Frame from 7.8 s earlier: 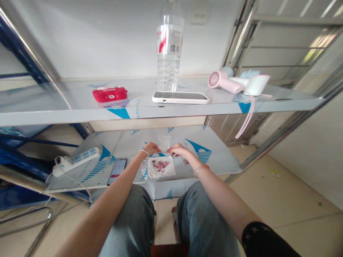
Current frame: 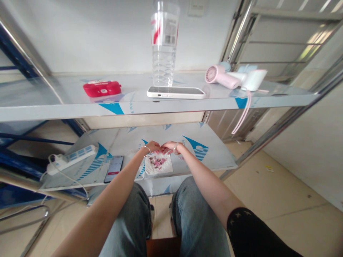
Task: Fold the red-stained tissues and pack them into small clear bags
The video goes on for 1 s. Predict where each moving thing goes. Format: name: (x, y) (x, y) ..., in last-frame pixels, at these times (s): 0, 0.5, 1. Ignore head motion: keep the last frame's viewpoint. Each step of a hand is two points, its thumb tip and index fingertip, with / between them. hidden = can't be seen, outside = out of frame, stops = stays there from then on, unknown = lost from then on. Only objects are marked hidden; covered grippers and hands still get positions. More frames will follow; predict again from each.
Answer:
left hand: (162, 149)/(160, 151) (160, 150)/(162, 153) (156, 146)/(155, 147)

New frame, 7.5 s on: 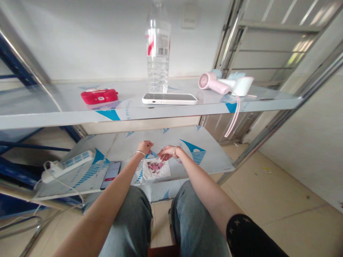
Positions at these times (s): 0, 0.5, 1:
small clear plastic bag: (157, 155) (161, 140) (157, 144)
left hand: (153, 145)/(154, 149) (158, 150)/(158, 152) (155, 152)/(155, 152)
right hand: (156, 156)/(159, 157) (159, 146)/(161, 148) (163, 151)/(162, 152)

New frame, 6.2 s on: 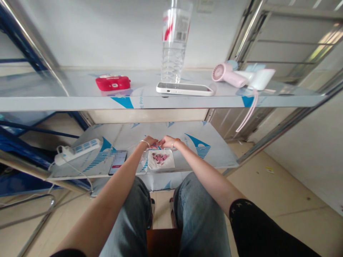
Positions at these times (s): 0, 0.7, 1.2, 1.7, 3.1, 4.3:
right hand: (162, 148)/(161, 150) (156, 144)/(156, 145) (158, 144)/(158, 145) (158, 141)/(158, 143) (160, 143)/(160, 145) (161, 140)/(160, 143)

